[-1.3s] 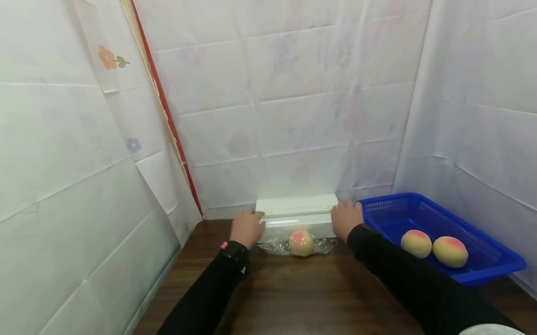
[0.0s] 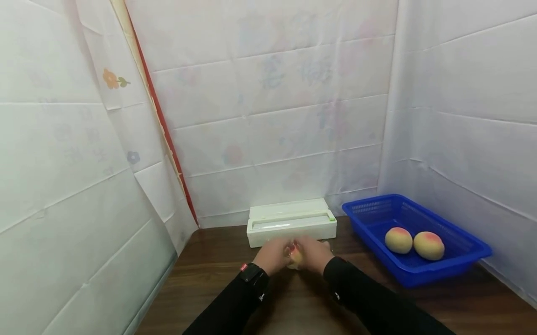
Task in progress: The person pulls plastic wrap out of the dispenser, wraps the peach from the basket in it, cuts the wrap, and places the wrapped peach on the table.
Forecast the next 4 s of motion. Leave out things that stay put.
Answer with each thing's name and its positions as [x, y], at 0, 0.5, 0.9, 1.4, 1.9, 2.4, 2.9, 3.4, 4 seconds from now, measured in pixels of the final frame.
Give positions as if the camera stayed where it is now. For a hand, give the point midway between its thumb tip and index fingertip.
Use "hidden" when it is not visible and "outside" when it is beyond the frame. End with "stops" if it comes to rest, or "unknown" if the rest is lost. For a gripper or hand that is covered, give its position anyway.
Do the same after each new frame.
yellow-pink peach: [294, 255] [304, 288] [310, 305] [305, 292] [302, 282] stops
sheet of clear plastic wrap: [294, 255] [304, 284] [309, 301] [298, 296] [303, 280] [304, 280] [308, 278] [309, 282] [302, 284]
left hand: [287, 256] [295, 292] [300, 310] [293, 285] [294, 275] [297, 285] [298, 284] [305, 278] [302, 276]
right hand: [290, 259] [299, 291] [301, 310] [296, 294] [295, 279] [298, 281] [302, 278] [308, 279] [298, 290]

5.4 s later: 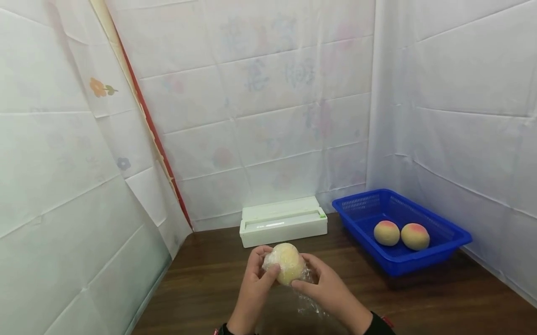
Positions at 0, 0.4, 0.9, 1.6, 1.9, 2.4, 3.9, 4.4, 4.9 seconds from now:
yellow-pink peach: [286, 263] [280, 265] [274, 261] [289, 276] [293, 272] [293, 272] [293, 273] [292, 281] [288, 277]
left hand: [270, 258] [269, 256] [261, 250] [278, 260] [279, 260] [289, 266] [285, 265] [284, 264] [275, 255]
right hand: [286, 268] [284, 273] [294, 272] [295, 267] [297, 265] [298, 266] [289, 266] [284, 268] [284, 270]

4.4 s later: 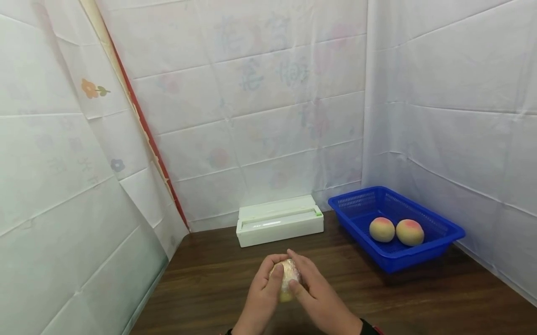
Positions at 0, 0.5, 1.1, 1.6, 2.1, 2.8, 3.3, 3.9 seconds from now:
yellow-pink peach: [288, 279] [284, 276] [292, 278] [294, 278] [294, 280] [299, 279] [300, 268] hidden
sheet of clear plastic wrap: [289, 276] [284, 276] [292, 278] [294, 278] [294, 278] [297, 277] [299, 268] hidden
left hand: [280, 263] [271, 254] [284, 263] [292, 269] [292, 267] [294, 275] [291, 270] unknown
right hand: [280, 266] [280, 269] [285, 264] [291, 255] [291, 264] [291, 262] [294, 272] unknown

